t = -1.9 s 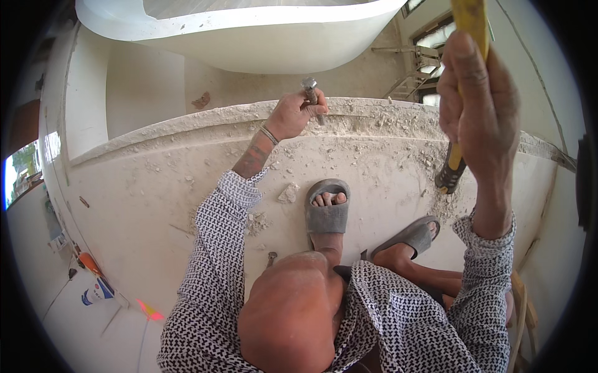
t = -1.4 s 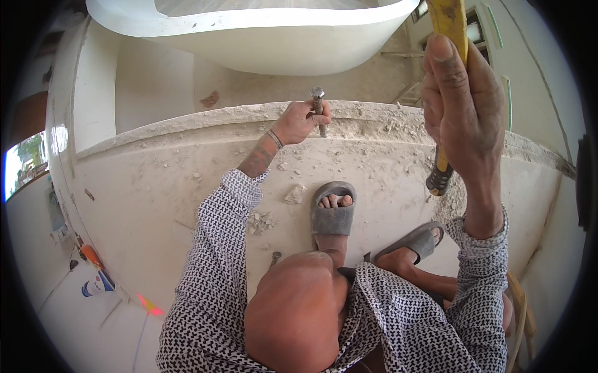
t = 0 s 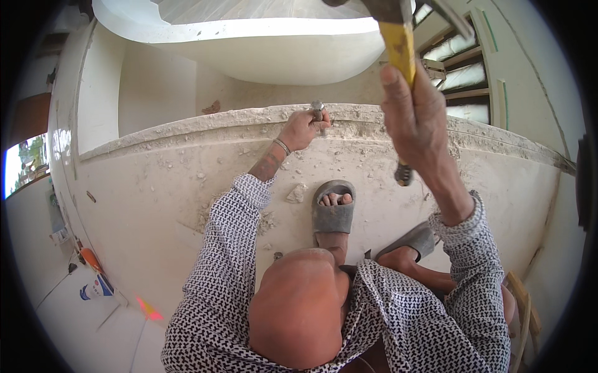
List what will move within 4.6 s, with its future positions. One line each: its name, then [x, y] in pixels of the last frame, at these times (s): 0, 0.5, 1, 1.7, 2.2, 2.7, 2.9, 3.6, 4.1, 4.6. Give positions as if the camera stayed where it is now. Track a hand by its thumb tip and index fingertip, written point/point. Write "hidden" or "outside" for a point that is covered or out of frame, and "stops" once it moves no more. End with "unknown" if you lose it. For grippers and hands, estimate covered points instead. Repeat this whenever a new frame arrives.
yellow-handled claw hammer: [404, 79] [405, 95] [402, 76] [402, 82] [401, 69] [386, 44] [358, 125] [360, 136] [384, 116] [409, 128]
steel chisel: [319, 117] [308, 105] [315, 115] [314, 126] [314, 113] [311, 118] [315, 117] stops
left hand: [326, 126]/[325, 126] [320, 115]/[317, 113] [322, 124]/[319, 122] [321, 132]/[321, 130] [322, 121]/[321, 121] [317, 126]/[316, 126] [323, 125]/[320, 123] [327, 126]/[324, 123] [322, 124]/[320, 121] [322, 130]/[321, 125]
right hand: [380, 81]/[385, 93] [389, 88]/[393, 105] [370, 73]/[371, 82] [383, 78]/[375, 87] [395, 59]/[379, 77] [360, 41]/[365, 65] [344, 121]/[356, 122] [351, 138]/[360, 137] [368, 112]/[372, 129] [391, 123]/[397, 140]

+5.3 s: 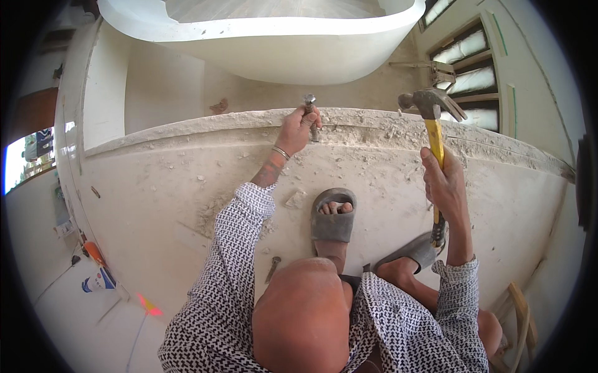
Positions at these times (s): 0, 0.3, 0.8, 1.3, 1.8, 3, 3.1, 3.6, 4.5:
yellow-handled claw hammer: [437, 157] [424, 145] [414, 143] [405, 118] [415, 40] [427, 129] [428, 130] [441, 147] [446, 149]
steel chisel: [311, 117] [317, 114] [321, 116] [316, 118] [325, 121] [336, 105] [337, 113] [323, 113] [337, 186]
left hand: [317, 112]/[317, 115] [318, 106]/[321, 110] [327, 112]/[328, 116] [322, 116]/[324, 116] [329, 121]/[330, 123] [337, 81]/[333, 100] [337, 89]/[333, 107] [332, 112]/[325, 119] [339, 210]/[353, 193]
right hand: [425, 149]/[426, 165] [412, 140]/[412, 155] [406, 138]/[405, 154] [392, 114]/[397, 127] [397, 43]/[384, 51] [426, 117]/[418, 136] [428, 118]/[419, 138] [438, 137]/[430, 152] [441, 135]/[432, 148]

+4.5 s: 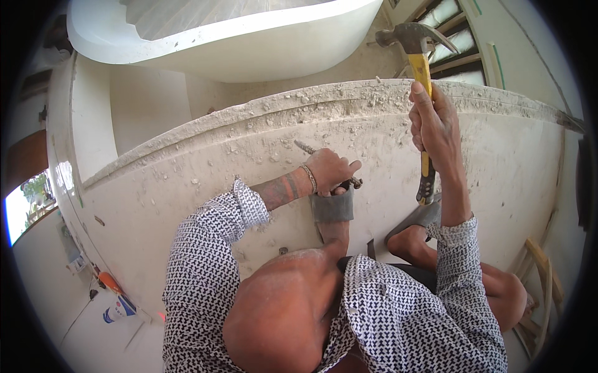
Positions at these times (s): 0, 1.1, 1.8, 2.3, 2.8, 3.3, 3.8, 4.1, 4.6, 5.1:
yellow-handled claw hammer: [425, 98] [418, 99] [496, 150] [495, 160] [443, 161] [422, 167] [486, 160] [427, 167] [488, 168] [486, 171]
steel chisel: [328, 164] [339, 113] [380, 114] [381, 114] [378, 113] [371, 113] [370, 111] [369, 112] [370, 111] [376, 111]
left hand: [335, 188]/[345, 169] [348, 106]/[344, 110] [389, 113]/[384, 115] [394, 114]/[386, 114] [394, 115]/[385, 115] [392, 114]/[381, 116] [386, 110]/[373, 113] [383, 114]/[375, 113] [385, 113]/[376, 113] [389, 111]/[379, 112]
right hand: [416, 84]/[411, 101] [412, 93]/[407, 97] [503, 137]/[489, 130] [492, 142]/[479, 143] [449, 146]/[443, 150] [428, 146]/[422, 157] [485, 141]/[476, 150] [433, 139]/[427, 150] [485, 146]/[480, 153] [482, 149]/[478, 157]

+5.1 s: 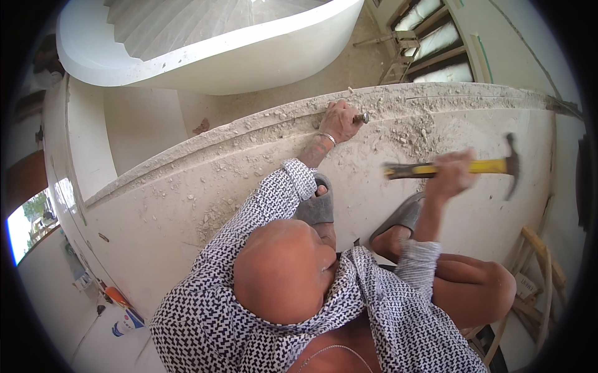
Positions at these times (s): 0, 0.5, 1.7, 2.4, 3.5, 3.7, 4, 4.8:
yellow-handled claw hammer: [456, 168] [372, 171] [375, 167] [445, 158] [441, 165] [428, 163] [431, 165] [414, 154]
steel chisel: [349, 119] [342, 118] [341, 121] [346, 117] [273, 96] [282, 104] [281, 119] [315, 112]
left hand: [361, 119]/[352, 120] [358, 117]/[349, 117] [358, 120]/[349, 118] [358, 118]/[349, 118] [289, 89]/[288, 102] [287, 88]/[285, 104] [293, 107]/[290, 119] [323, 106]/[320, 108]
right hand: [451, 147]/[447, 156] [404, 151]/[406, 159] [384, 152]/[387, 156] [427, 139]/[429, 140] [436, 148]/[438, 144] [423, 145]/[424, 142] [422, 147]/[425, 144] [412, 144]/[409, 138]

